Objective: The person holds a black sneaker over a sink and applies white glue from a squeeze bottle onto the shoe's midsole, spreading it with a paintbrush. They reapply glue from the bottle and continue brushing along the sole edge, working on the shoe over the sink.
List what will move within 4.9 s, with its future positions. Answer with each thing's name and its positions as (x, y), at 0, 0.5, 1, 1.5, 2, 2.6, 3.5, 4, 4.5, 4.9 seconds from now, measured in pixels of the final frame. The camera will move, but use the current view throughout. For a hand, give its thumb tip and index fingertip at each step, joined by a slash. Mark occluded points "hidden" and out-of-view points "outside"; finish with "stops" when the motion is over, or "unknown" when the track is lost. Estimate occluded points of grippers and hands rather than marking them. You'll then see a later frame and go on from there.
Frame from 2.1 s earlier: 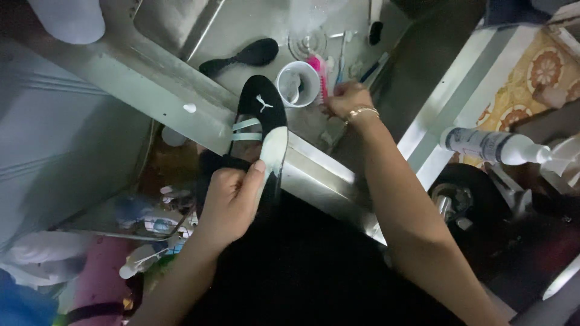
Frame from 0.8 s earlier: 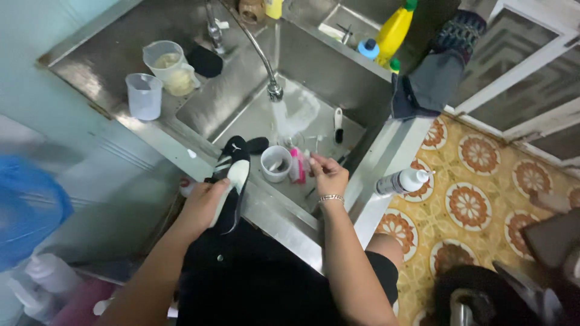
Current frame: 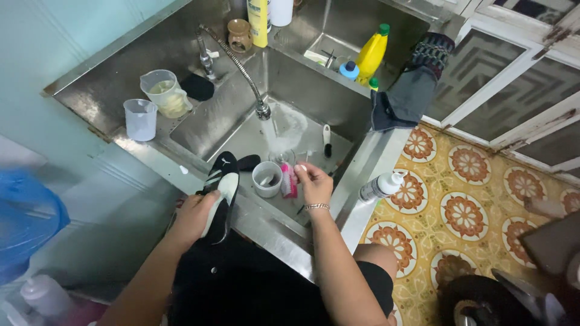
black sneaker with white stripe: (220, 197) (221, 197) (220, 197) (219, 201) (220, 198) (210, 206) (233, 188) (233, 181) (234, 186) (232, 181)
blue-handled paintbrush: (302, 209) (302, 209) (302, 209) (302, 209) (302, 209) (302, 209) (302, 209) (302, 209) (314, 187) (317, 183)
gray cloth with yellow underside: (410, 95) (410, 95) (410, 95) (410, 95) (418, 85) (442, 98) (394, 92) stops
left hand: (216, 194)/(218, 209) (216, 193)/(222, 206) (214, 195)/(217, 212) (214, 197)/(213, 221) (213, 192)/(212, 217) (201, 208)/(203, 213) (225, 186)/(225, 214) (240, 214)/(234, 214) stops
right hand: (298, 168)/(298, 166) (301, 166)/(298, 173) (308, 167)/(303, 180) (360, 217)/(365, 210) (401, 113)/(408, 111) (487, 95)/(478, 96) (504, 221)/(520, 216) (303, 182)/(308, 181) (320, 199)/(326, 197) (318, 190)/(324, 190)

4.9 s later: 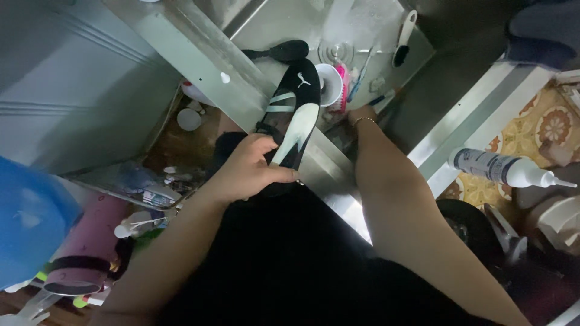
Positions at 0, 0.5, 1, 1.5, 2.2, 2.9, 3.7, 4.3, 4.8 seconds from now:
black sneaker with white stripe: (292, 122) (290, 133) (282, 134) (288, 129) (283, 121) (318, 182) (352, 278) (349, 274) (348, 275)
blue-handled paintbrush: (361, 110) (417, 56) (407, 57) outside outside (453, 204) (461, 278) (458, 273) (458, 271)
left hand: (293, 176)/(287, 167) (292, 182)/(291, 176) (285, 179)/(283, 176) (289, 183)/(282, 174) (285, 180)/(273, 174) (320, 214)/(320, 207) (356, 270)/(327, 301) (352, 264)/(328, 293) (352, 266)/(328, 293)
right hand: (351, 111)/(356, 112) (391, 43)/(406, 43) (381, 42)/(392, 45) outside outside (415, 172)/(408, 168) (397, 272)/(406, 266) (394, 268)/(405, 265) (393, 268)/(405, 262)

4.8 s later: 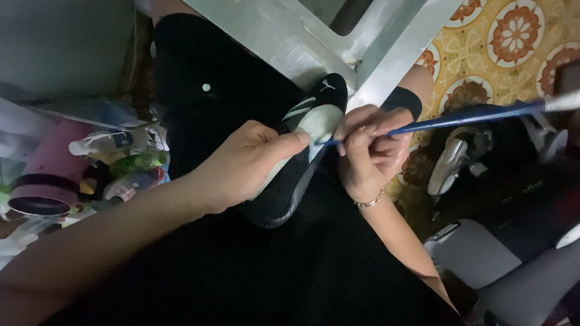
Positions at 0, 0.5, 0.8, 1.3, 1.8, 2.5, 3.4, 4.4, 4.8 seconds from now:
left hand: (302, 138)/(273, 176) (301, 138)/(268, 175) (302, 139)/(269, 177) (302, 139)/(272, 176) (305, 157)/(276, 182) (303, 166)/(279, 183) (303, 163)/(280, 181) (302, 166)/(281, 182) (301, 165)/(288, 181)

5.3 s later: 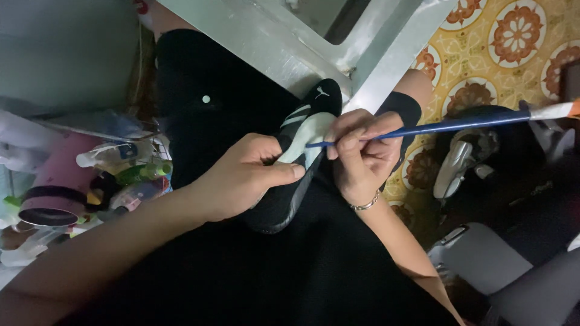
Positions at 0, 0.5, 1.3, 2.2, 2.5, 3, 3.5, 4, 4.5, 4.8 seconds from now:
blue-handled paintbrush: (444, 127) (445, 125) (443, 123) (445, 116) (447, 115) (447, 111) (448, 110) (448, 104) (449, 102) (449, 96)
right hand: (346, 138)/(367, 132) (342, 139)/(366, 133) (342, 142)/(360, 133) (343, 140)/(362, 130) (341, 145)/(358, 134) (334, 149)/(355, 141) (334, 153)/(354, 144) (330, 153)/(351, 143) stops

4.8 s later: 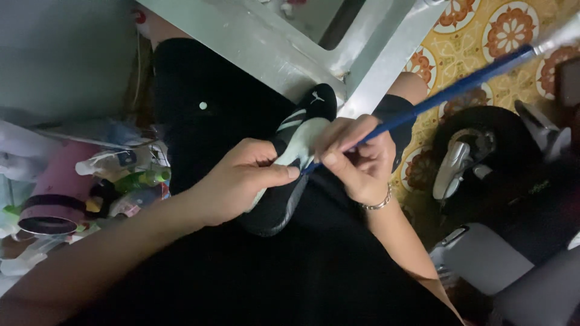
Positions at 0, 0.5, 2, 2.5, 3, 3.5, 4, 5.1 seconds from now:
left hand: (294, 171)/(283, 188) (291, 169)/(273, 176) (293, 170)/(286, 179) (293, 170)/(285, 178) (294, 173)/(282, 182) (294, 171)/(287, 177) stops

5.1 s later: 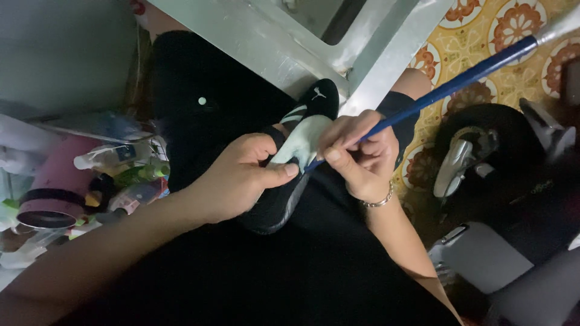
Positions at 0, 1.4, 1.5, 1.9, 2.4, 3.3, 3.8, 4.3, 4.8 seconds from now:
black sneaker with white stripe: (290, 157) (287, 158) (287, 158) (288, 159) (289, 158) (296, 156) (305, 159) (306, 160) (307, 155)
blue-handled paintbrush: (444, 91) (444, 89) (443, 84) (444, 91) (445, 93) (478, 152) (445, 172) (437, 153) (457, 152)
left hand: (294, 169)/(290, 178) (292, 167)/(291, 176) (291, 169)/(292, 178) (293, 172)/(289, 181) (292, 172)/(283, 179) (297, 169)/(297, 172) (310, 175)/(304, 178) (314, 171)/(302, 178) (311, 172)/(295, 179)
right hand: (328, 152)/(348, 143) (326, 149)/(345, 143) (324, 154)/(344, 145) (324, 150)/(343, 142) (327, 150)/(345, 140) (407, 134)/(422, 134) (383, 145)/(394, 143) (355, 147)/(373, 143) (351, 150)/(373, 145)

